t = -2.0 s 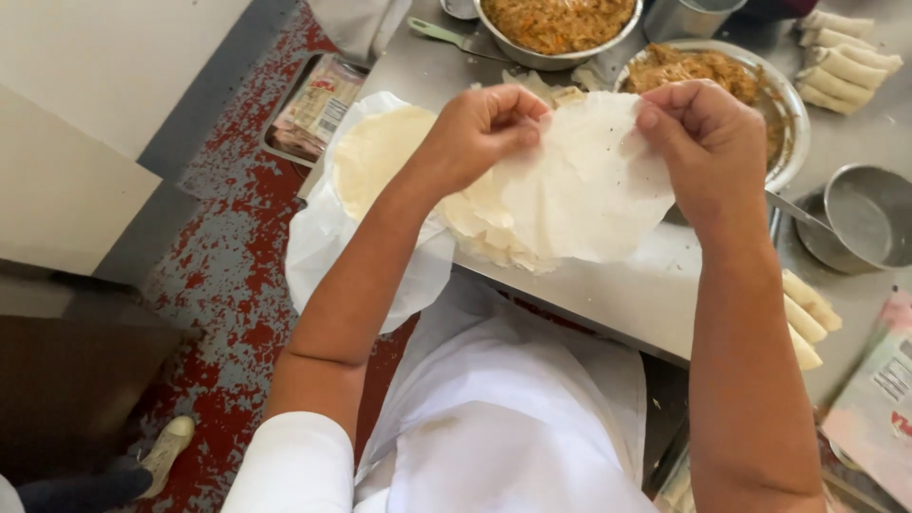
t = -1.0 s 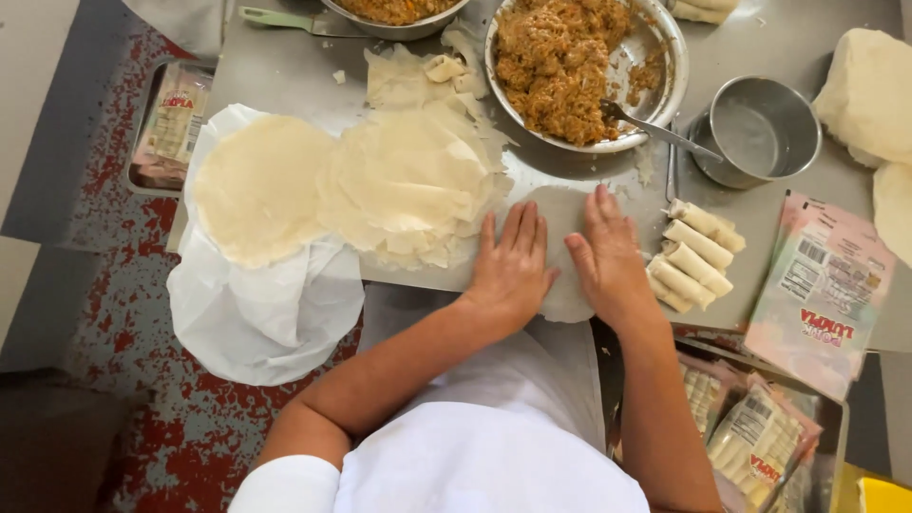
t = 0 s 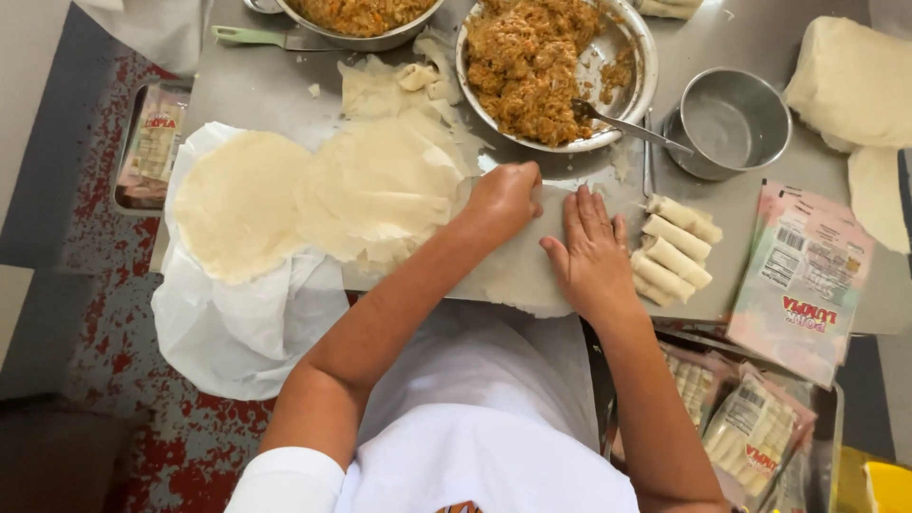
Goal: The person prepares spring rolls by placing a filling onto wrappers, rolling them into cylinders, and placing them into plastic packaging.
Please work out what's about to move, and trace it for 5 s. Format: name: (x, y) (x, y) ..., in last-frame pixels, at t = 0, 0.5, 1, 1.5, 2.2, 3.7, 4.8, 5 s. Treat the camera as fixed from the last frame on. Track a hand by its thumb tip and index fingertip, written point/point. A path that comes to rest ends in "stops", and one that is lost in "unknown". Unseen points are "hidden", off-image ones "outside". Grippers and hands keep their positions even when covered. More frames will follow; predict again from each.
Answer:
thin wrapper made into a spring roll: (539, 249) (516, 247) (547, 251) (535, 247) (535, 247) (541, 249) (546, 239) (541, 234)
metal fork: (634, 130) (634, 130) (634, 130) (634, 130) (637, 79) (577, 277) (581, 93) (581, 93)
left hand: (535, 209)/(530, 188) (495, 202)/(519, 162) (549, 255)/(567, 211) (516, 312)/(538, 287) (547, 305)/(546, 283) (530, 287)/(563, 270) (529, 231)/(526, 230) (530, 249)/(545, 229)
right hand: (543, 239)/(572, 199) (526, 246)/(534, 192) (523, 379)/(523, 329) (570, 293)/(584, 280) (648, 87)/(645, 83) (599, 290)/(578, 283) (574, 216)/(575, 201) (537, 271)/(548, 254)

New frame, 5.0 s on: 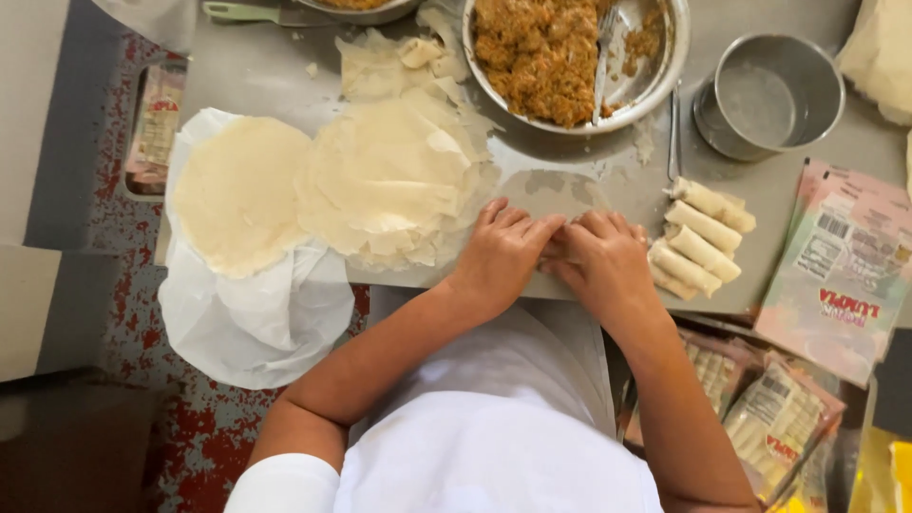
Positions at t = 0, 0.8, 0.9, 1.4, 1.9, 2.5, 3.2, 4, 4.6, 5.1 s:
thin wrapper made into a spring roll: (556, 221) (556, 235) (557, 238) (563, 231) (554, 233) (548, 227) (554, 217) (559, 211) (552, 253) (552, 245)
left hand: (543, 240)/(559, 220) (517, 229)/(517, 218) (540, 235)/(540, 233) (547, 236)/(549, 231) (511, 253)/(519, 230) (513, 255)/(521, 230) (542, 237)/(549, 229) (558, 230)/(566, 225) (543, 261)/(538, 258) (542, 249)/(538, 249)
right hand: (550, 262)/(562, 245) (589, 248)/(578, 242) (580, 258)/(571, 244) (573, 243)/(577, 233) (567, 243)/(572, 239) (546, 252)/(539, 249) (554, 243)/(549, 209) (599, 204)/(580, 190) (549, 271)/(550, 261) (551, 260)/(555, 245)

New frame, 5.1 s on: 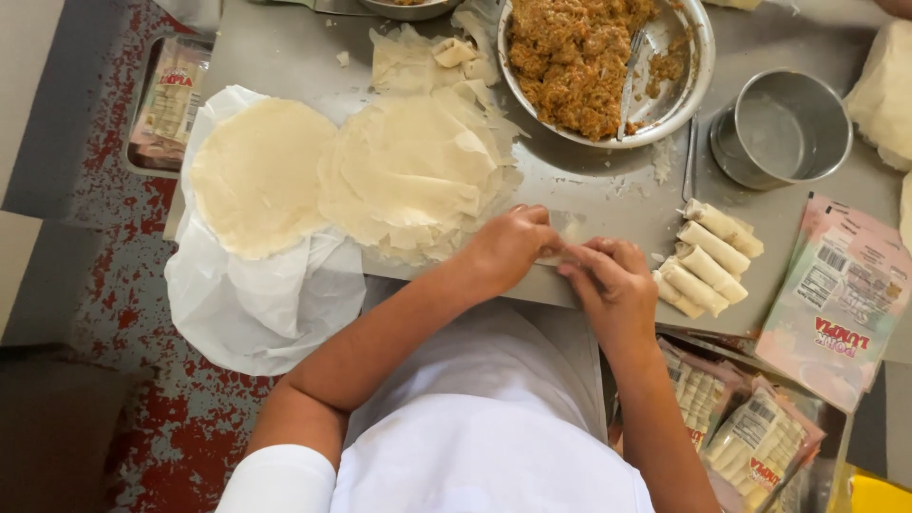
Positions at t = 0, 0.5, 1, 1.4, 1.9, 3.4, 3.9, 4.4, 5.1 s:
thin wrapper made into a spring roll: (560, 252) (555, 249) (554, 240) (559, 232) (561, 218) (560, 234) (567, 219) (559, 212) (616, 249)
left hand: (553, 254)/(550, 255) (547, 248)/(536, 251) (533, 234)/(531, 240) (534, 216)/(539, 225) (529, 215)/(536, 220) (566, 207)/(581, 192) (568, 223)/(574, 200) (557, 209)/(553, 184) (601, 256)/(611, 228)
right hand: (564, 266)/(570, 251) (560, 250)/(561, 241) (563, 245)/(561, 238) (575, 235)/(566, 228) (578, 223)/(576, 218) (534, 267)/(575, 193) (542, 268)/(582, 190) (554, 253)/(595, 209) (629, 255)/(635, 240)

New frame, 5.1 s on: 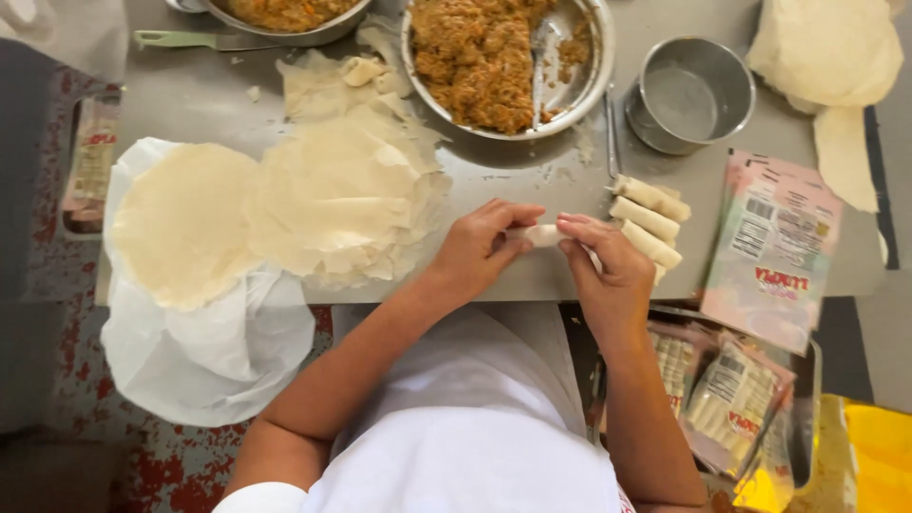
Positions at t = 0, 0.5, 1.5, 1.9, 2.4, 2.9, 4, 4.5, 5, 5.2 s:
thin wrapper made into a spring roll: (544, 235) (583, 207) (578, 209) stops
pink plastic lumpia pouch: (772, 251) (771, 245) (484, 225) (445, 204) (460, 192) (508, 180) (540, 169) (425, 287) (498, 261) (478, 252)
left hand: (536, 243)/(541, 214) (573, 232)/(577, 199) (459, 259)/(450, 281) (471, 290)/(454, 295) (456, 274)/(449, 275) (544, 298)/(574, 284) (551, 287)/(603, 293) (545, 330)/(586, 342) (452, 204)/(447, 207) (421, 194)/(408, 196)
right hand: (560, 238)/(561, 222) (711, 337)/(746, 290) (509, 275)/(572, 206) (488, 270)/(485, 271) (537, 262)/(550, 268) (545, 266)/(529, 249) (563, 259)/(553, 247) (491, 267)/(408, 203) (529, 225)/(486, 205) (579, 282)/(512, 268)

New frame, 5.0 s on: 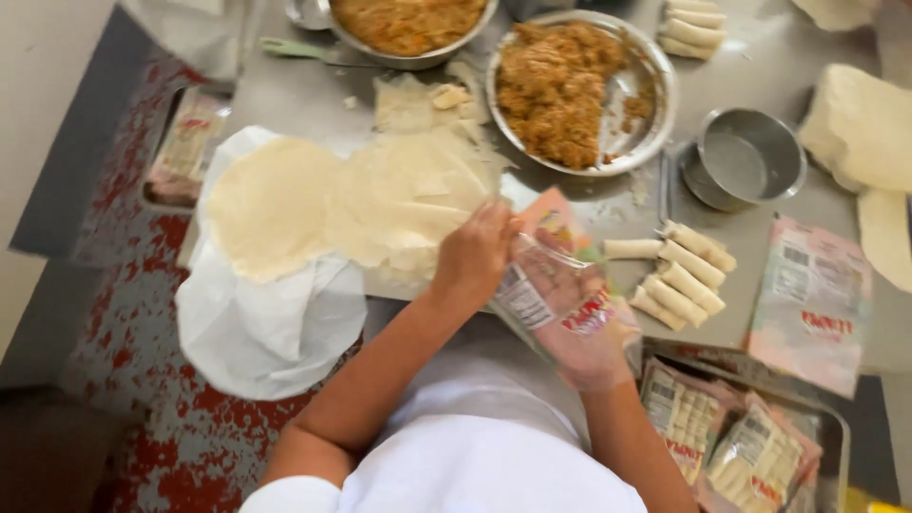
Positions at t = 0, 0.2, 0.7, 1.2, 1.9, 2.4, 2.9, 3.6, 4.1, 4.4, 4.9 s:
thin wrapper made into a spring roll: (631, 249) (631, 249) (631, 249) (638, 218) (617, 284) (622, 279) (596, 268) (513, 250) (518, 274) (505, 263) (556, 290)
pink plastic lumpia pouch: (561, 282) (544, 271) (507, 249) stops
pale spring roll: (656, 309) (656, 309) (656, 309) (681, 297) (644, 277) (642, 283) (615, 266) (532, 246) (535, 272) (522, 257) (573, 289)
pale spring roll: (674, 301) (674, 301) (674, 301) (674, 301) (674, 301) (674, 301) (674, 301) (632, 270) (552, 268) (534, 246) (589, 288)
left hand: (517, 227)/(510, 229) (487, 214)/(475, 214) (566, 210)/(572, 204) (630, 231)/(626, 216) (617, 283)/(621, 268) (627, 286)/(631, 259) (610, 292)/(600, 225) (552, 236)/(552, 211) (564, 281)/(569, 230) (548, 245)/(549, 228) (608, 301)/(614, 273)
right hand: (589, 256)/(550, 232) (631, 316)/(569, 293) (663, 307)/(677, 290) (683, 310)/(709, 304) (653, 278)/(664, 264) (651, 284)/(657, 265) (598, 291)/(624, 247) (622, 286)/(640, 269) (566, 275)/(561, 251) (571, 288)/(588, 247) (703, 294)/(713, 286)

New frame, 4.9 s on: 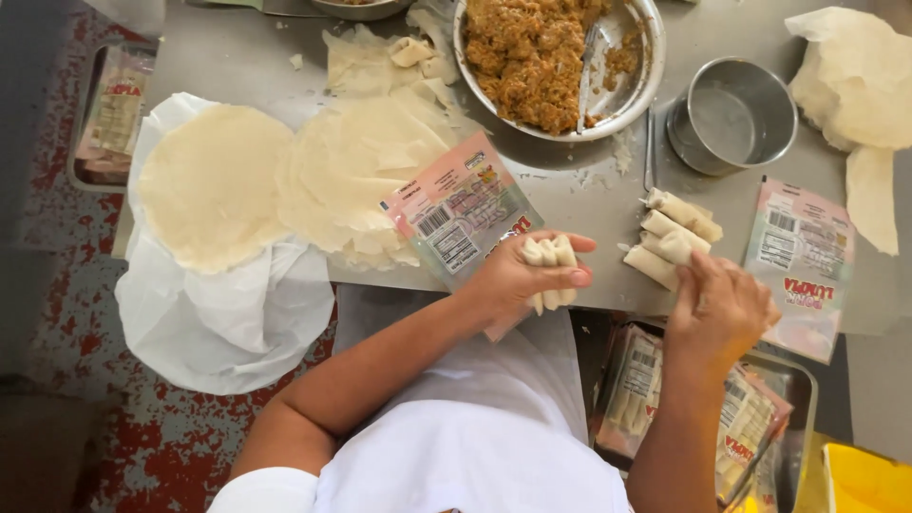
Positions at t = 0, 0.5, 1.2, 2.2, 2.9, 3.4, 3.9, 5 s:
thin wrapper made into a spring roll: (532, 271) (542, 265) (512, 250) (528, 259) (512, 256) (536, 254) (708, 182) (545, 310)
pink plastic lumpia pouch: (470, 228) (470, 228) (470, 228) (470, 228) (470, 228) (470, 228) (482, 225) (484, 206)
pale spring roll: (549, 269) (558, 266) (529, 248) (542, 256) (526, 250) (549, 246) (729, 169) (556, 299)
pale spring roll: (566, 266) (573, 263) (544, 245) (556, 254) (540, 243) (564, 239) (748, 159) (568, 289)
pale spring roll: (681, 251) (597, 262) (562, 242) (571, 251) (555, 236) (580, 231) (768, 149) (580, 282)
pale spring roll: (651, 266) (651, 266) (651, 265) (589, 246) (571, 224) (597, 220) (793, 135) (592, 275)
left hand: (586, 279)/(592, 247) (601, 282)/(601, 236) (575, 241)/(570, 212) (582, 269)/(572, 215) (539, 215)/(510, 142) (583, 193)/(586, 173) (536, 336)/(518, 294) (518, 259)/(525, 274)
right hand: (683, 263)/(694, 254) (603, 272)/(620, 240) (642, 277)/(661, 259) (585, 255)/(594, 221) (525, 279)/(588, 208) (554, 260)/(626, 199) (732, 184)/(797, 125) (567, 316)/(598, 263)

